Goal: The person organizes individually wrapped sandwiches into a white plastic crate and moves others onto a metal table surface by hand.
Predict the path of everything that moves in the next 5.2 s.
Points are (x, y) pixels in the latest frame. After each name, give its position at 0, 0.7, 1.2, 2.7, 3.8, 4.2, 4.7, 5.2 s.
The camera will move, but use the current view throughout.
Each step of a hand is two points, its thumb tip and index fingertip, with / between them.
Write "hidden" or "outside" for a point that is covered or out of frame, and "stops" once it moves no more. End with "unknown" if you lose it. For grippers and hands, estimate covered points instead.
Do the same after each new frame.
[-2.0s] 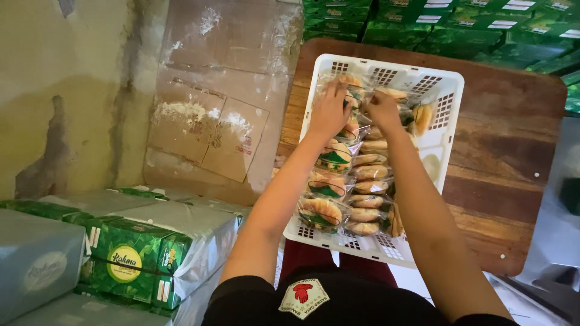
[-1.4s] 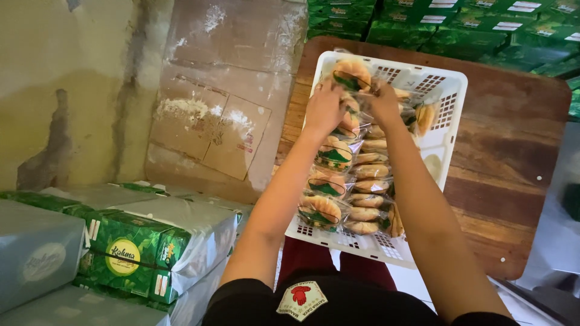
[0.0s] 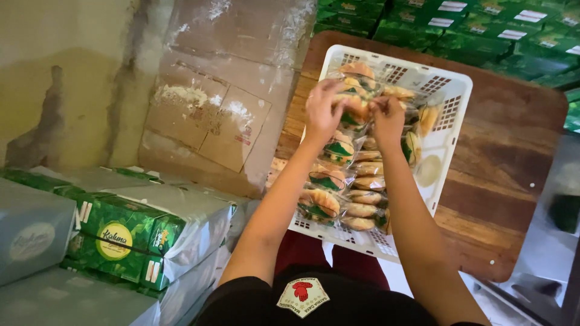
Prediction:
wrapped bun with green label: (338, 147) (342, 143) (338, 134) (338, 140) stops
wrapped bun with green label: (327, 175) (327, 175) (327, 175) (333, 163) stops
wrapped bun with green label: (319, 203) (319, 203) (319, 203) (326, 189) stops
wrapped bun with green label: hidden hidden hidden hidden hidden outside outside (524, 232)
left hand: (346, 98)/(346, 84) (332, 127)/(331, 107) (326, 118)/(323, 116) (325, 165)/(321, 158) (338, 160)/(332, 139) outside outside (515, 234)/(486, 205)
right hand: (371, 104)/(374, 102) (367, 139)/(370, 137) (367, 130)/(377, 123) (345, 181)/(348, 177) (457, 184)/(453, 176) outside outside (536, 254)/(555, 256)

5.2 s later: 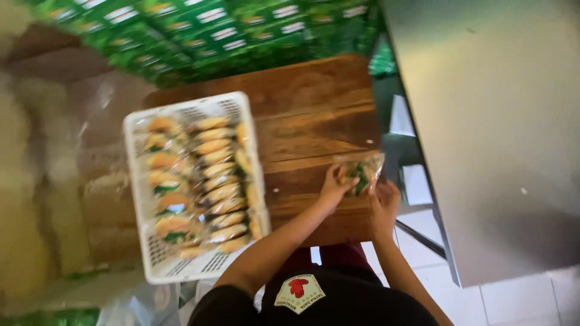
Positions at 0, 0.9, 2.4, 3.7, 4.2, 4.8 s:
wrapped bun with green label: (359, 176) (201, 251) (189, 248) stops
wrapped bun with green label: hidden hidden hidden (509, 121) (509, 121) (492, 119)
left hand: (359, 179)/(340, 163) (195, 265)/(198, 271) (160, 233)/(154, 221) (240, 205)/(230, 181) (395, 176)/(402, 153) (447, 179)/(456, 156)
right hand: (370, 191)/(389, 183) (205, 255)/(205, 234) (173, 167)/(192, 154) (274, 238)/(270, 232) (455, 159)/(453, 153) (500, 122)/(516, 109)

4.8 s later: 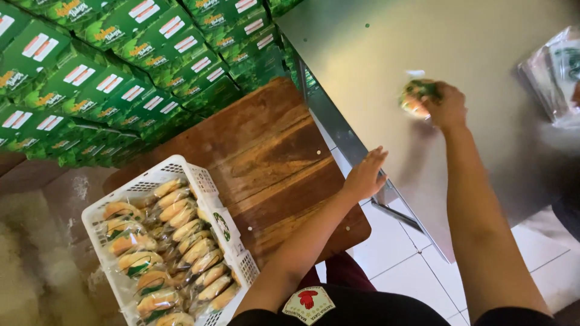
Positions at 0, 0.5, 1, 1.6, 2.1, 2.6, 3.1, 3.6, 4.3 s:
wrapped bun with green label: (419, 98) (360, 179) (263, 200) (158, 191) (151, 193) (152, 191) (141, 196) stops
left hand: (386, 176)/(387, 152) (361, 181)/(349, 169) (260, 213)/(247, 198) (161, 215)/(139, 206) (173, 218)/(156, 202) (187, 224)/(169, 206) (195, 228)/(179, 213) (207, 242)/(193, 226) (228, 239)/(206, 225)
right hand: (423, 101)/(434, 85) (366, 192)/(372, 173) (265, 208)/(269, 196) (177, 186)/(179, 169) (175, 193)/(179, 175) (172, 195)/(181, 176) (188, 218)/(184, 195) (220, 265)/(214, 235) (289, 238)/(284, 224)

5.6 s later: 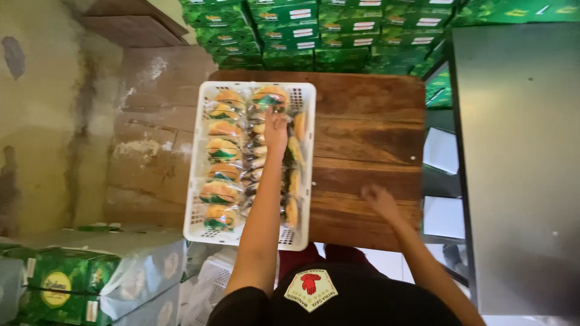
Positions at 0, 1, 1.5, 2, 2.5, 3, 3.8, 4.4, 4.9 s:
wrapped bun with green label: (270, 98) (281, 87) (282, 95) (276, 97) (274, 101) stops
wrapped bun with green label: hidden hidden hidden hidden hidden hidden hidden (546, 165) (579, 157)
left hand: (288, 119)/(273, 108) (292, 132)/(282, 115) (291, 134)/(283, 121) (292, 123)/(281, 101) (293, 124)/(282, 102) (296, 126)/(289, 105) (307, 152)/(300, 130) (345, 158)/(352, 139) (432, 165)/(440, 154)
right hand: (364, 196)/(366, 193) (295, 87)/(298, 87) (288, 100)/(296, 103) (287, 105)/(296, 105) (288, 123)/(290, 103) (314, 148)/(322, 123) (310, 146)/(318, 120) (402, 177)/(408, 163) (550, 164)/outside

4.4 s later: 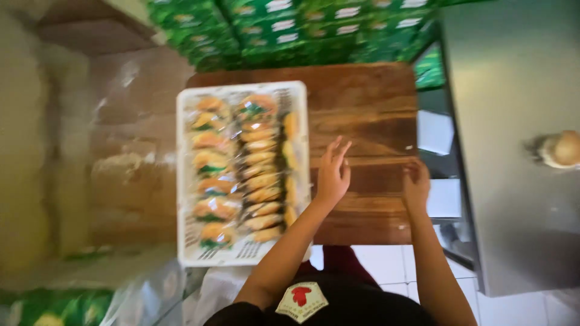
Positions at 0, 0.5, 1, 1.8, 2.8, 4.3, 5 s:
wrapped bun with green label: (560, 149) outside outside (404, 176) (266, 179) (264, 130) (261, 131)
left hand: (346, 162)/(352, 142) (437, 159)/(444, 146) (429, 164)/(432, 156) (394, 169)/(384, 161) (249, 175)/(255, 169) (286, 191)/(282, 179) (287, 191)/(280, 180)
right hand: (405, 174)/(411, 159) (555, 144)/outside (548, 144)/outside (409, 180)/(405, 181) (302, 174)/(296, 165) (286, 119)/(283, 130) (262, 146)/(281, 132)

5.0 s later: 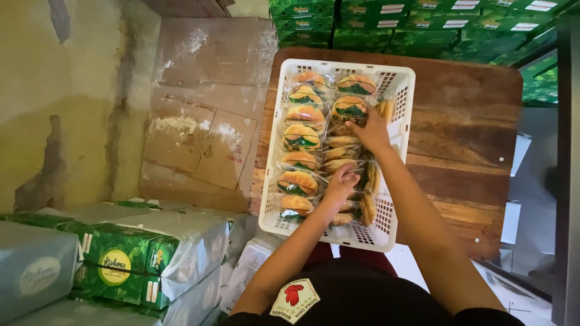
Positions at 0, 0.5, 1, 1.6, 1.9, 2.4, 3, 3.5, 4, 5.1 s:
wrapped bun with green label: hidden hidden hidden hidden hidden outside outside outside (550, 168) (359, 134)
left hand: (360, 175)/(350, 163) (345, 170)/(352, 156) (356, 121)/(362, 102) (373, 122)/(370, 97) (434, 149)/(450, 124) (533, 199)/(562, 185) (575, 238)/outside outside (508, 159)/(492, 150) (352, 151)/(343, 130)
right hand: (346, 124)/(366, 115) (349, 140)/(357, 112) (367, 134)/(368, 110) (389, 160)/(395, 139) (441, 179)/(451, 162) outside outside outside (544, 175)/(541, 170) (368, 139)/(383, 129)

